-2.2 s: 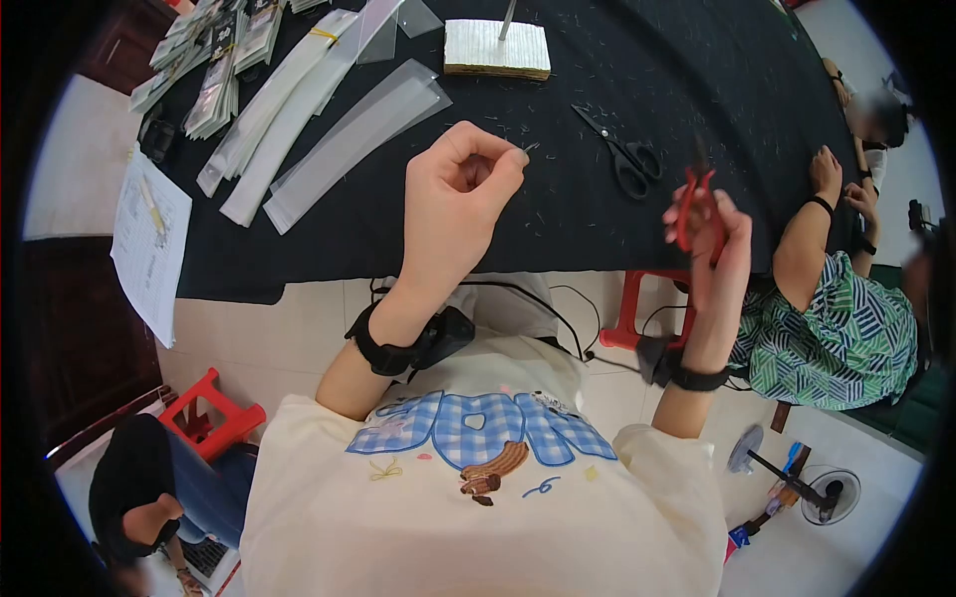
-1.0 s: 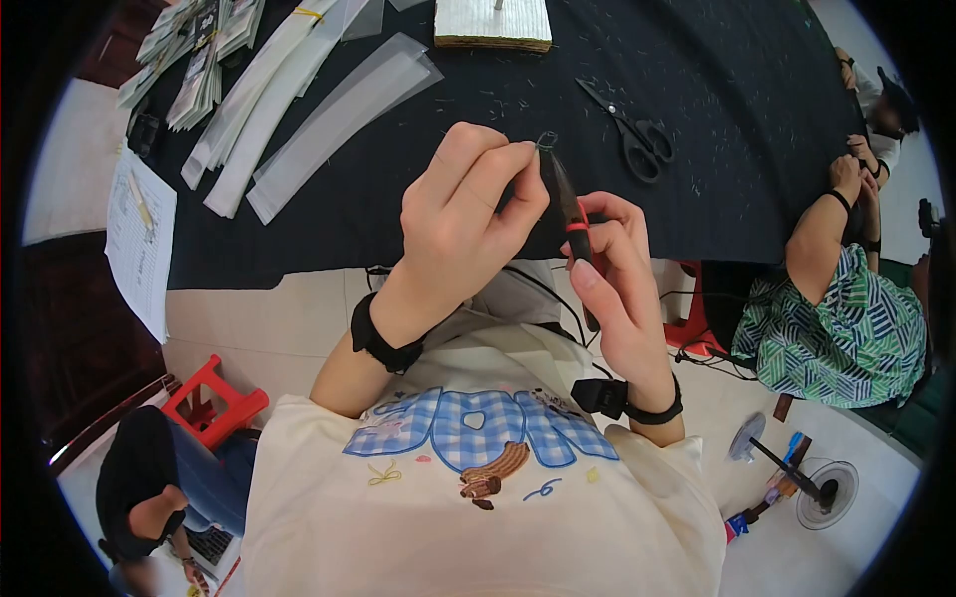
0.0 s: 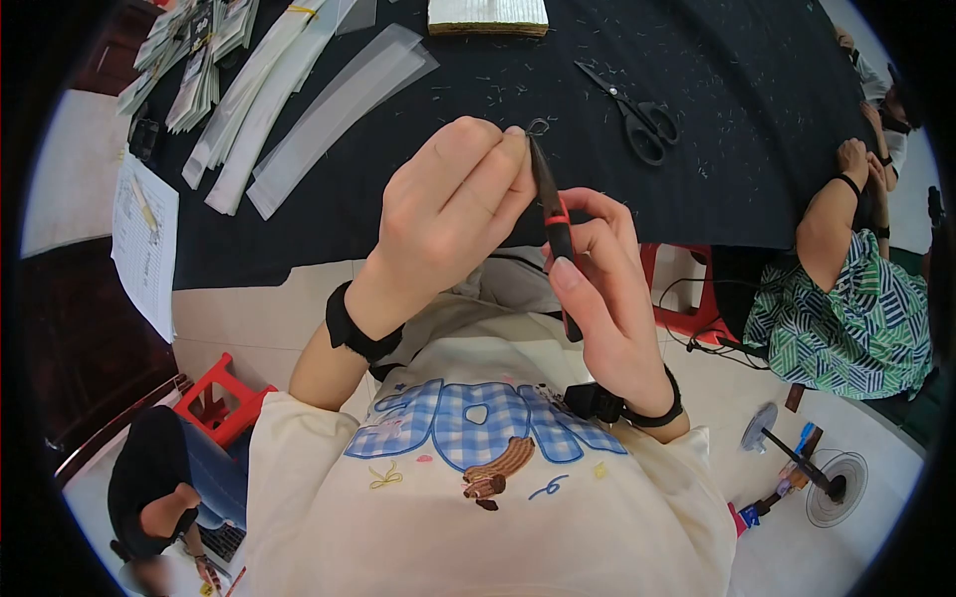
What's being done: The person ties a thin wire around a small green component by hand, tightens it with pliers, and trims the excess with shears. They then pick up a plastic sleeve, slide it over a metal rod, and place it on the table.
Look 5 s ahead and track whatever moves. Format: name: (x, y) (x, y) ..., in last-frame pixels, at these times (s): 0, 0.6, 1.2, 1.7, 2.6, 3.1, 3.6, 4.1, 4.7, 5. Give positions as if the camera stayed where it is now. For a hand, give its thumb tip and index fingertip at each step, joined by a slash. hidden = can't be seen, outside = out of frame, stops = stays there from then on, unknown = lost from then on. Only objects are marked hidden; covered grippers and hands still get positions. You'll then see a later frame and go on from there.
small green component with thin wire: (533, 130) (524, 129) (512, 118) (513, 121) (520, 130) (522, 132) (522, 140) (519, 144) (518, 145) (511, 140)
left hand: (505, 156)/(513, 134) (496, 154)/(511, 137) (496, 137)/(505, 131) (494, 143)/(500, 136) (496, 151)/(504, 144) (498, 155)/(505, 148) (503, 157)/(511, 151) (494, 165)/(503, 154) (497, 166)/(504, 161) (492, 162)/(495, 159)
right hand: (556, 270)/(553, 260) (553, 263)/(546, 253) (550, 277)/(533, 255) (565, 279)/(538, 247) (581, 268)/(533, 239) (571, 246)/(530, 239) (562, 243)/(530, 261) (566, 250)/(528, 275) (558, 253)/(532, 275) (554, 244)/(525, 264)

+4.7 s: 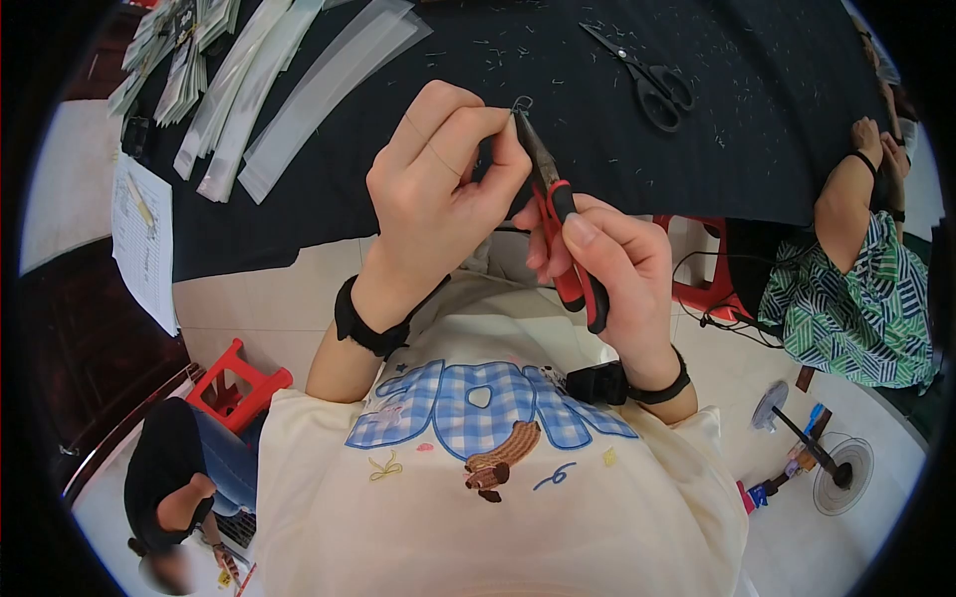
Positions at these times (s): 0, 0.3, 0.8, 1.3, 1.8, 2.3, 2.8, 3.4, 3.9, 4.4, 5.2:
red-handled pliers: (557, 204) (551, 199) (548, 194) (549, 197) (570, 209) (665, 112) (721, 86) (721, 94) stops
black scissors: (641, 75) (641, 75) (641, 75) (641, 75) (641, 75) (641, 75) (641, 75) (639, 69) (658, 151) (589, 159) (571, 160)
small green component with thin wire: (518, 106) (511, 101) (506, 100) (503, 101) (468, 89) (511, 103) (525, 106) (502, 90) (501, 81) (503, 83) (503, 92)
left hand: (496, 131)/(503, 125) (490, 126)/(493, 122) (489, 124)/(491, 120) (489, 125)/(488, 124) (452, 110)/(451, 111) (494, 117)/(493, 122) (499, 112)/(518, 130) (483, 102)/(502, 112) (485, 96)/(497, 109) (494, 100)/(492, 107) unknown
right hand: (567, 225)/(538, 250) (562, 215)/(531, 237) (558, 207)/(526, 234) (561, 211)/(526, 234) (583, 229)/(561, 262) (664, 138)/(657, 152) (713, 91)/(728, 96) (666, 102)/(680, 97) (657, 179)/(663, 152) (613, 222)/(629, 183) (599, 223)/(619, 187)

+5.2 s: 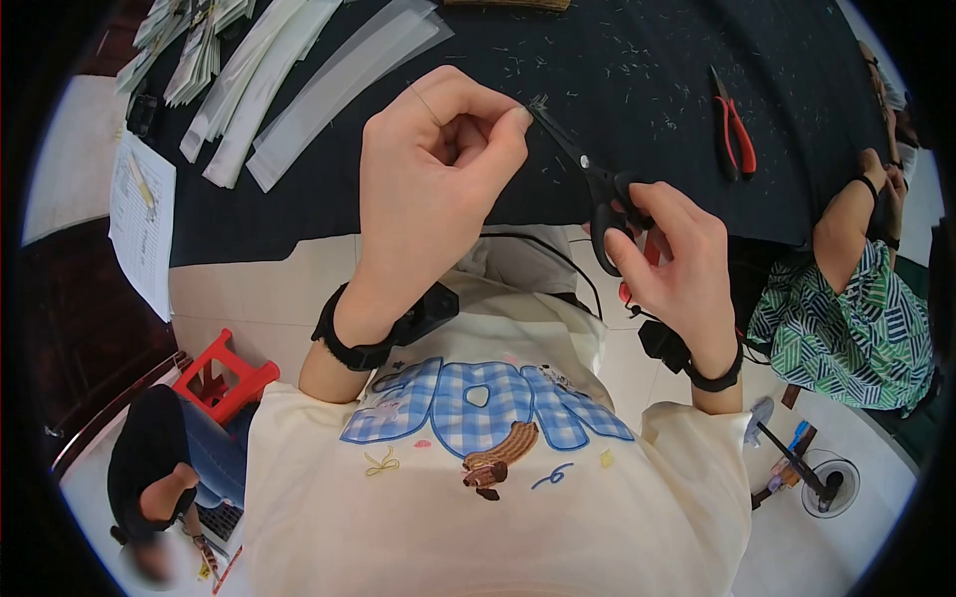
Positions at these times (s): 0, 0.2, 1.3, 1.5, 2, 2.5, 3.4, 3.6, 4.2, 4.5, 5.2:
black scissors: (595, 176) (593, 177) (596, 188) (598, 187) (596, 185) (593, 187) (571, 179) (573, 182) (576, 185) (573, 185) (579, 190)
right hand: (609, 236)/(630, 203) (607, 235)/(629, 205) (610, 242)/(633, 219) (611, 242)/(637, 222) (605, 243)/(634, 222) (609, 243)/(635, 223) (594, 238)/(617, 217) (593, 240)/(614, 217) (593, 243)/(616, 215) (592, 243)/(615, 216) (597, 244)/(621, 221)

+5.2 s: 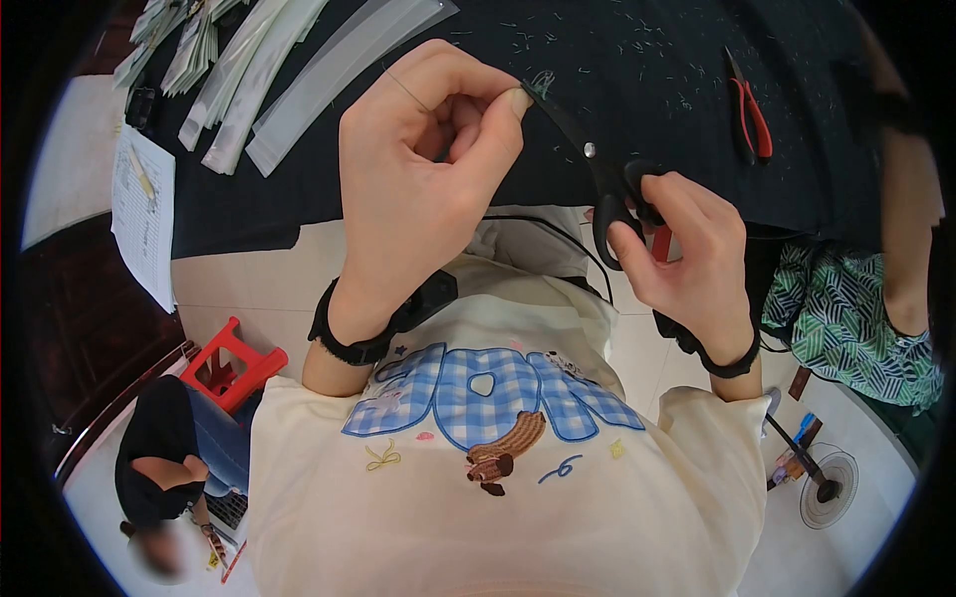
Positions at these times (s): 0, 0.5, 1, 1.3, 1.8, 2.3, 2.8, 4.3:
black scissors: (600, 166) (593, 168) (600, 171) (667, 158) (668, 147) (627, 166) (596, 190) (595, 173)
right hand: (615, 226)/(641, 202) (609, 225)/(634, 203) (612, 229)/(635, 205) (636, 217)/(651, 212) (714, 148)/(656, 208) (645, 199)/(600, 222) (577, 242)/(622, 228) (597, 224)/(628, 204)

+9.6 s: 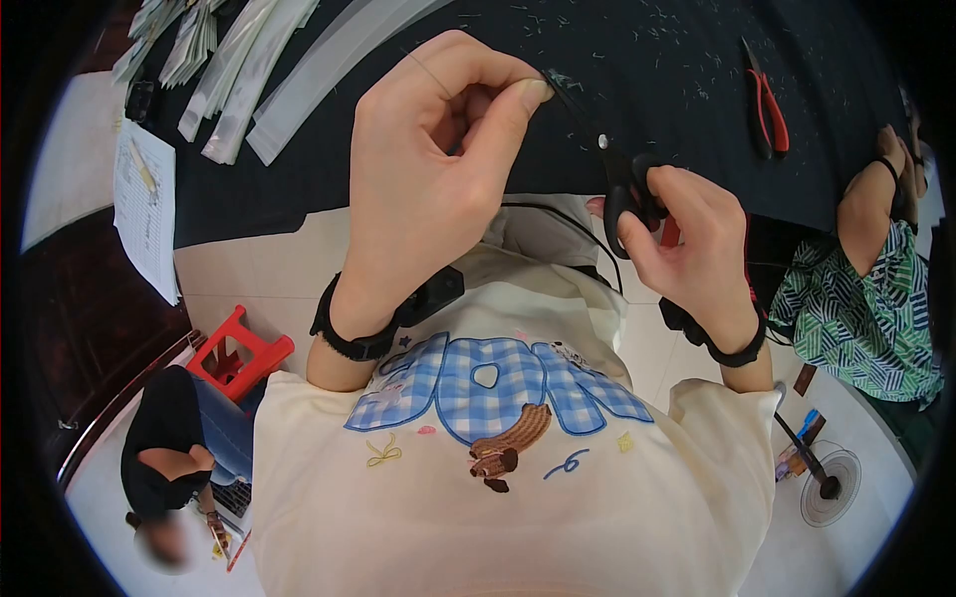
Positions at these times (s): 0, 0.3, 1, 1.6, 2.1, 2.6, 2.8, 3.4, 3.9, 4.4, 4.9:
black scissors: (614, 158) (616, 167) (612, 160) (607, 155) (610, 158) (649, 178) (725, 123) (620, 101) (639, 104) (620, 103) (628, 105)
small green component with thin wire: (553, 78) (553, 78) (551, 78) (547, 74) (552, 77) (569, 85) (588, 116) (579, 138) stops
left hand: (529, 99)/(532, 90) (528, 96)/(531, 88) (525, 97)/(526, 92) (525, 97)/(524, 90) (528, 97)/(528, 89) (530, 99)/(536, 93) (550, 120)/(556, 118) (552, 145)/(558, 142) stops
right hand: (628, 212)/(651, 199) (612, 219)/(641, 202) (608, 214)/(640, 191) (609, 211)/(640, 197) (606, 213)/(639, 200) (611, 224)/(647, 215) (642, 173)/(646, 126) (599, 148)/(600, 133) (595, 154)/(609, 149) (595, 151)/(598, 133) (599, 159)/(602, 136)

